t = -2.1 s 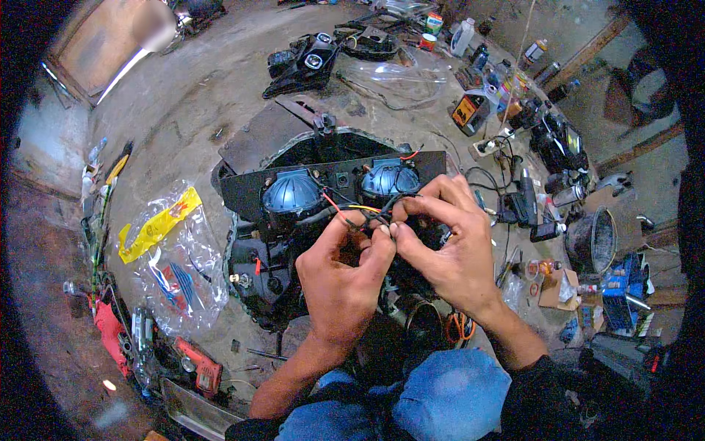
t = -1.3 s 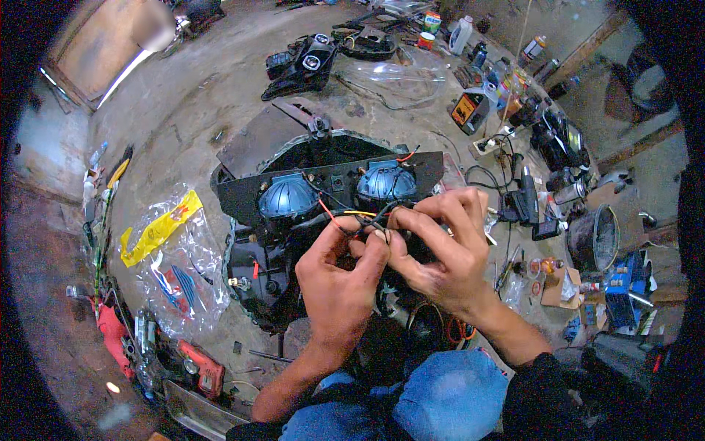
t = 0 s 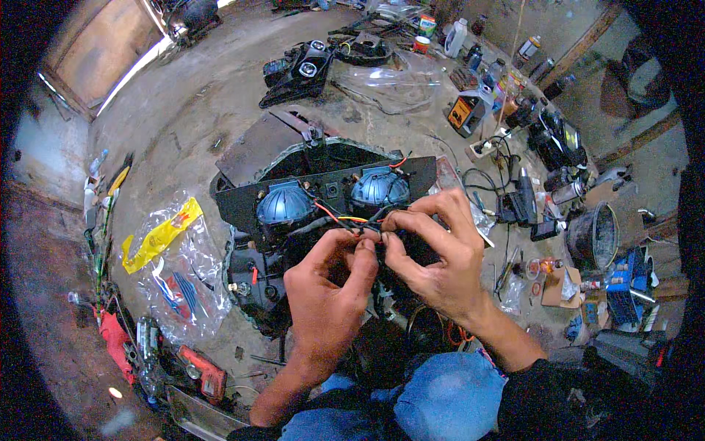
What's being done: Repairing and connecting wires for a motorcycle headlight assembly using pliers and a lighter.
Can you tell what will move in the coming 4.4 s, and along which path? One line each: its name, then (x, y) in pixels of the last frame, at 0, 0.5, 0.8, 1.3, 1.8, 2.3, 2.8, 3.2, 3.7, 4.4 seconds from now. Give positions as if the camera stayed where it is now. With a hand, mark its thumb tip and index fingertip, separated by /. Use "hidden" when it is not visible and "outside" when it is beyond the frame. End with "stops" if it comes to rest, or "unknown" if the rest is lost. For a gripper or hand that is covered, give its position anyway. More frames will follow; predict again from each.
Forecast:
red, yellow and black wire bundle: (359, 224) (361, 224) (360, 221) (364, 222) (371, 220) (381, 218) (381, 216) (374, 216) (367, 221) (366, 222)
left hand: (369, 243)/(370, 243) (365, 241)/(372, 241) (357, 232)/(373, 240) (365, 239)/(375, 239) (383, 234)/(384, 231) (395, 235)/(390, 227) (392, 235)/(384, 223) (390, 232)/(385, 226) (382, 238)/(377, 229) (381, 240)/(375, 232)
right hand: (390, 241)/(395, 223) (394, 244)/(400, 230) (395, 237)/(400, 224) (392, 237)/(398, 223) (402, 232)/(404, 216) (409, 228)/(417, 214) (406, 231)/(413, 225) (427, 233)/(423, 219) (438, 250)/(413, 225) (418, 243)/(403, 218)

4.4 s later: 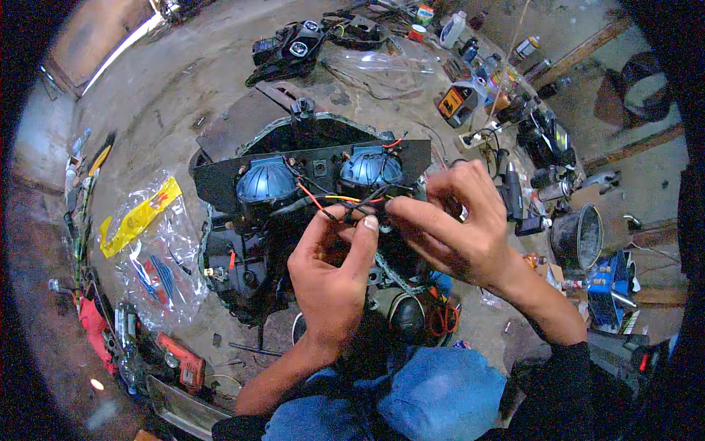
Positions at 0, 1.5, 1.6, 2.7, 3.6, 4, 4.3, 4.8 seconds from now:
pliers with dark teal handles: hidden (470, 329) (495, 309) (438, 251) (436, 248) (442, 246) (430, 260) (420, 269)
left hand: (370, 224)/(364, 216) (374, 219)/(368, 218) (372, 221)/(367, 220) (368, 228)/(369, 216) (367, 226)/(369, 221) (368, 216)/(374, 214) (366, 209)/(371, 216) (360, 215)/(363, 216)
right hand: (409, 230)/(396, 202) (460, 336)/(465, 332) (491, 324)/(496, 312) (473, 292)/(464, 194) (475, 267)/(464, 211) (444, 277)/(455, 249) (422, 278)/(424, 288) (423, 309)/(425, 287)

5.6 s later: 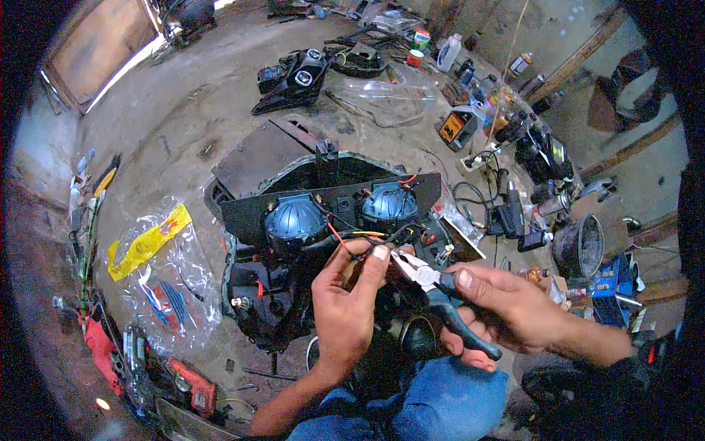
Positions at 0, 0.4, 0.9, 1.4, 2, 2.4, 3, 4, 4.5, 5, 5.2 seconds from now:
red, yellow and black wire bundle: (369, 237) (365, 240) (364, 240) (363, 239) (360, 240) (350, 242) (339, 246) (364, 237) (382, 230) stops
pliers with dark teal handles: (437, 290) (431, 298) (435, 297) (430, 305) (508, 293) (487, 314) (502, 274) (483, 277) (470, 259) (467, 245) (464, 242)
left hand: (378, 253)/(380, 249) (373, 252)/(372, 252) (371, 252)/(372, 250) (370, 251)/(369, 248) (373, 253)/(375, 250) (372, 265)/(365, 252) (357, 265)/(347, 257) (384, 250)/(379, 251) (394, 237)/(400, 254) (395, 237)/(404, 254) (395, 241)/(404, 249)
right hand: (461, 270)/(439, 305) (442, 329)/(420, 298) (439, 322)/(408, 304) (456, 281)/(396, 324) (528, 282)/(486, 290) (495, 310)/(475, 314) (495, 288)/(499, 245) (503, 290)/(479, 241) (503, 277)/(465, 226) (507, 250)/(456, 213) (505, 240)/(447, 213)

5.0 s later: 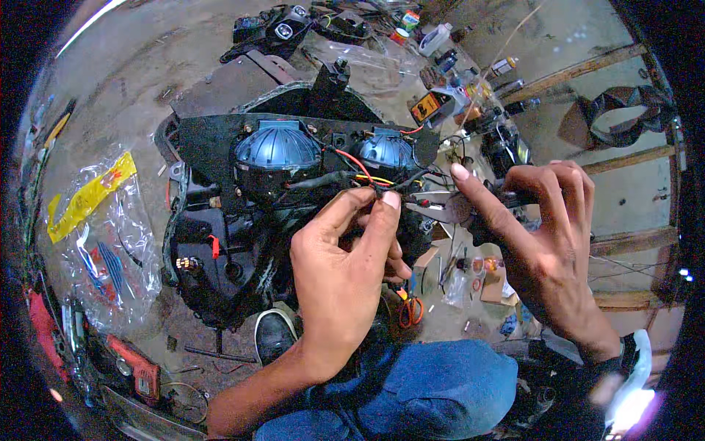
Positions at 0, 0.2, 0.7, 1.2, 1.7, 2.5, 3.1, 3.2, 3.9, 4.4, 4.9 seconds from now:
red, yellow and black wire bundle: (379, 183) (377, 184) (376, 183) (374, 185) (372, 185) (377, 188) (357, 190) (356, 188) (329, 196) stops
pliers with dark teal handles: (469, 212) (467, 208) (462, 204) (463, 205) (466, 222) (462, 247) (483, 272) (479, 282) (397, 318) hidden hidden
left hand: (394, 192)/(396, 215) (391, 197)/(395, 210) (388, 198)/(393, 207) (385, 198)/(391, 205) (385, 198)/(386, 203) (385, 204)/(384, 202) (373, 200)/(383, 205) (370, 199)/(380, 205) (347, 218)/(337, 214) (330, 198)/(325, 237) (327, 205)/(324, 222)
right hand: (506, 223)/(465, 174) (506, 212)/(457, 172) (506, 214)/(452, 170) (504, 213)/(450, 168) (496, 239)/(487, 184) (467, 247)/(465, 285) (501, 291)/(464, 298) (490, 293)/(462, 300) (401, 325)/(402, 309) (423, 301)/(423, 285) (367, 245)/(380, 216)

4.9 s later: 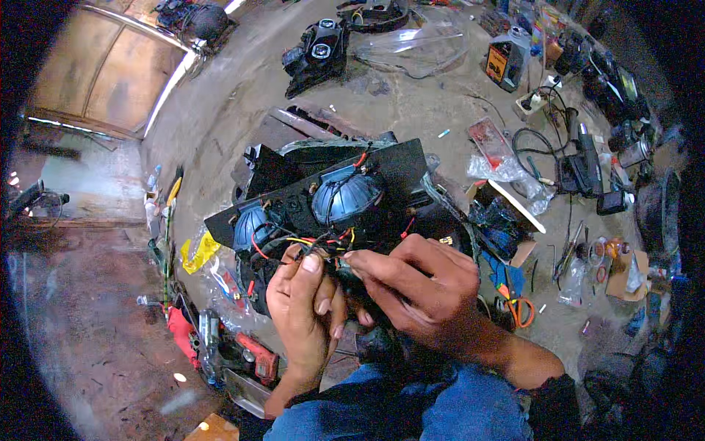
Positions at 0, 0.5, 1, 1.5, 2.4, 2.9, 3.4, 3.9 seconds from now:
left hand: (304, 254)/(318, 262) (306, 252)/(322, 248) (304, 250)/(318, 266) (303, 253)/(317, 253) (312, 262)/(318, 258) (302, 253)/(316, 260) (312, 254)/(323, 258) (321, 254)/(330, 261)
right hand: (367, 278)/(351, 257) (349, 277)/(346, 249) (353, 273)/(357, 249) (359, 267)/(364, 247) (354, 264)/(361, 246) (350, 267)/(361, 245) (346, 268)/(360, 250) (351, 268)/(353, 247)

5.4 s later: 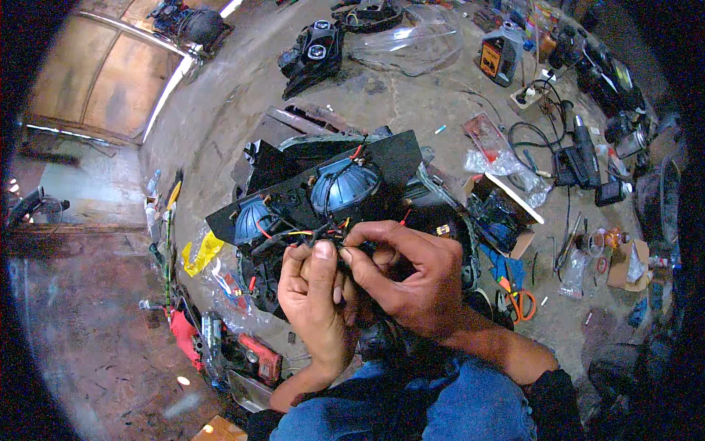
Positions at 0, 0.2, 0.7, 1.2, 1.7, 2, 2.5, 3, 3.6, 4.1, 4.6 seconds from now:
yellow lighter with green top: (506, 283) (506, 283) (506, 283) (513, 279) (519, 276) (502, 335) (365, 277) (368, 265) (366, 265) (367, 265) (413, 296)
left hand: (314, 241)/(323, 248) (311, 245)/(324, 259) (288, 245)/(308, 241) (206, 328)/(254, 337) (220, 350)/(244, 353) (220, 344)/(249, 348) (230, 346)/(248, 341) (228, 346)/(252, 340) (223, 351)/(253, 345) (223, 357)/(254, 348) (223, 358)/(252, 346)
right hand: (351, 258)/(353, 239) (352, 259)/(353, 241) (404, 279)/(410, 242) (511, 290)/(513, 282) (528, 267)/(534, 264) (537, 301)/(537, 268) (369, 274)/(385, 244) (369, 256)/(392, 242) (365, 255)/(390, 242) (360, 256)/(387, 243) (422, 281)/(444, 245)

